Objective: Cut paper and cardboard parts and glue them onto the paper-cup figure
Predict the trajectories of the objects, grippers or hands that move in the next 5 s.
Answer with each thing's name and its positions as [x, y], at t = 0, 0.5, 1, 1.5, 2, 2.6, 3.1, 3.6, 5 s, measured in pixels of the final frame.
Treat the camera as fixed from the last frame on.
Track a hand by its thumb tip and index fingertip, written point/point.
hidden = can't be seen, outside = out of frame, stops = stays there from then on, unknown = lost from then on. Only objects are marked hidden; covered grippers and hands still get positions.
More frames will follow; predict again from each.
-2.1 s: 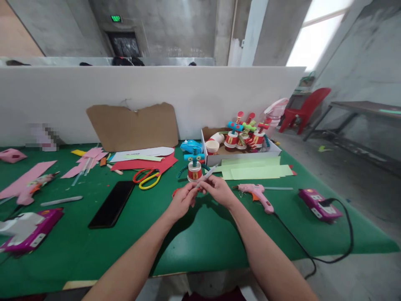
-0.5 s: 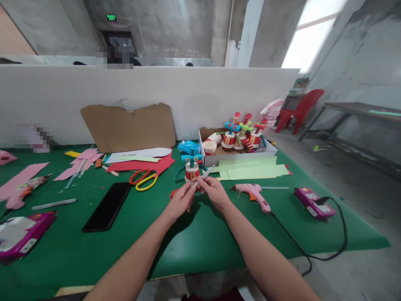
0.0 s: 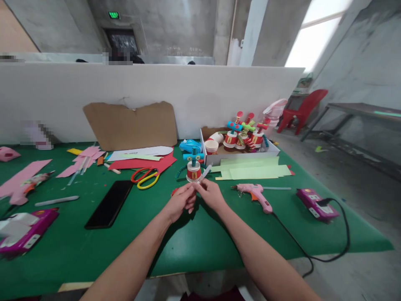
grey marker pen: [203, 176] [196, 189] [203, 178] [221, 168] [228, 166] [225, 167] [217, 171] [209, 179] [216, 186]
red utility knife: [175, 192] [184, 190] [191, 189] [182, 195] [153, 194] stops
left hand: [198, 184]/[198, 189] [194, 194]/[194, 191] [184, 191]/[187, 188] [171, 198]/[178, 192] [193, 207]/[197, 190] [219, 219]/[224, 196] [205, 239]/[210, 209] outside outside
right hand: [196, 179]/[199, 189] [195, 183]/[196, 193] [203, 185]/[206, 191] [220, 178]/[221, 185] [227, 174]/[227, 180] [224, 174]/[224, 180] [214, 180]/[215, 184] [208, 186]/[209, 190] [187, 190]/[188, 194]

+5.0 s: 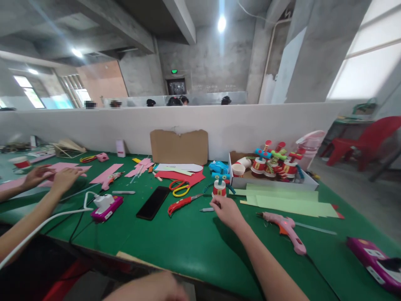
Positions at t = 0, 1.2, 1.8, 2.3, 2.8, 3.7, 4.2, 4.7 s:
long cardboard strip with rounded end: [179, 167] [179, 167] [153, 142] [202, 206] [230, 182] [226, 186] stops
left hand: outside [194, 168]/[194, 168] [132, 138]/[134, 140] [188, 165]/[188, 164] [183, 167]/[184, 171] [189, 172]/[189, 172] [188, 172]/[190, 169] unknown
right hand: [211, 205]/[212, 210] [216, 211]/[214, 209] [212, 204]/[210, 206] [211, 211]/[198, 217] [221, 194]/[218, 193] [220, 193]/[215, 195] stops

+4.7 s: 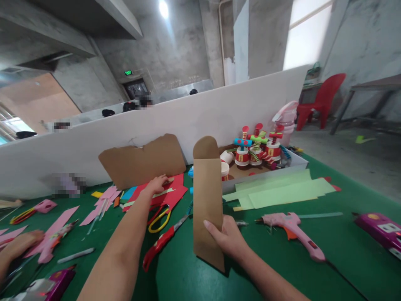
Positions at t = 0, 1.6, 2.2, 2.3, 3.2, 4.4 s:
long cardboard strip with rounded end: [208, 201] [210, 288] outside outside outside outside
red and yellow scissors: [160, 217] hidden [140, 219] [127, 223] outside [158, 289]
right hand: [203, 221]/[197, 217] [227, 282]/[214, 273] [232, 294]/[223, 292] outside/[230, 299] [240, 278]/[250, 273] outside/[218, 272]

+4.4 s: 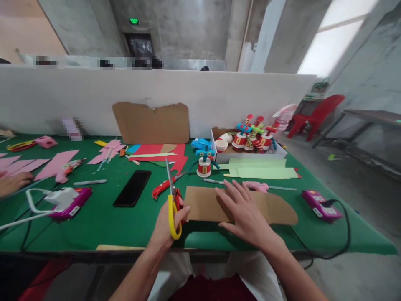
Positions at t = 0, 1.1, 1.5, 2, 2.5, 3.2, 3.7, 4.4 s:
long cardboard strip with rounded end: [238, 207] [277, 187] [272, 187] [263, 187] [261, 186] [267, 190] [267, 190] [271, 194]
red and yellow scissors: [173, 201] [197, 215] [203, 213] [204, 210] [203, 210] [204, 210] [204, 212] [206, 213]
left hand: [192, 205]/[183, 204] [199, 224]/[197, 227] [204, 221]/[202, 222] [204, 218]/[201, 220] [204, 219]/[203, 222] [202, 220]/[201, 221] [204, 220]/[203, 224] [206, 223]/[205, 225]
right hand: [222, 225]/[215, 196] [233, 172]/[235, 172] [229, 178]/[228, 179] [225, 181]/[223, 182] [225, 183]/[224, 184] [225, 184]/[224, 185] [225, 184]/[224, 186] [225, 185]/[226, 189]

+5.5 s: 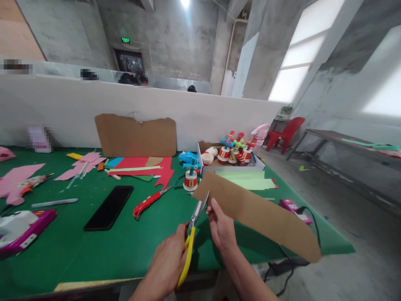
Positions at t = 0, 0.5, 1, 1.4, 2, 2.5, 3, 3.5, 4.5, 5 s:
long cardboard strip with rounded end: [257, 213] [254, 214] [250, 215] [250, 216] [250, 217] [250, 218] [251, 220] [253, 221] [246, 221] [245, 221]
left hand: [187, 242]/[188, 239] [188, 238]/[189, 235] [190, 237]/[189, 237] [189, 242]/[190, 238] [188, 244]/[191, 239] [189, 245]/[192, 241] [190, 242]/[191, 238] [184, 240]/[186, 228] [186, 242]/[190, 236] [191, 242]/[193, 241]
right hand: [214, 199]/[215, 200] [208, 203]/[209, 208] [207, 208]/[209, 217] [208, 209]/[210, 218] [208, 209]/[209, 219] [208, 209]/[209, 221] [206, 212]/[207, 223] [208, 213]/[209, 229] [207, 219]/[208, 226] [208, 219]/[207, 229]

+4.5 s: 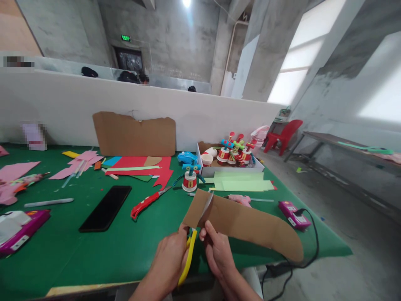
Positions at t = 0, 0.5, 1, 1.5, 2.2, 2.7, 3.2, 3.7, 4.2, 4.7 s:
long cardboard strip with rounded end: [246, 223] [245, 223] [269, 228] [183, 144] [139, 150] stops
red and yellow scissors: [193, 232] [193, 233] [187, 233] [122, 213] [141, 216] [150, 171] [160, 172] [185, 186] [174, 180] [183, 187]
small cardboard rectangle: hidden hidden [187, 210] [187, 210] [187, 210] [182, 216] [182, 218] [196, 192] [197, 177] [221, 167]
left hand: [184, 245]/[189, 238] [190, 244]/[192, 243] [198, 245]/[188, 252] [138, 207]/[136, 213] [149, 215]/[149, 221] [160, 170]/[158, 170] [168, 172]/[166, 162] [191, 188]/[193, 177] [189, 178]/[182, 170] unknown
right hand: [207, 221]/[208, 228] [208, 221]/[207, 231] [213, 218]/[214, 232] [187, 177]/[191, 182] [159, 143]/[156, 134] [185, 216]/[180, 209] [183, 222]/[183, 215] [200, 189]/[195, 190] [202, 176]/[201, 174] [218, 169]/[218, 170]

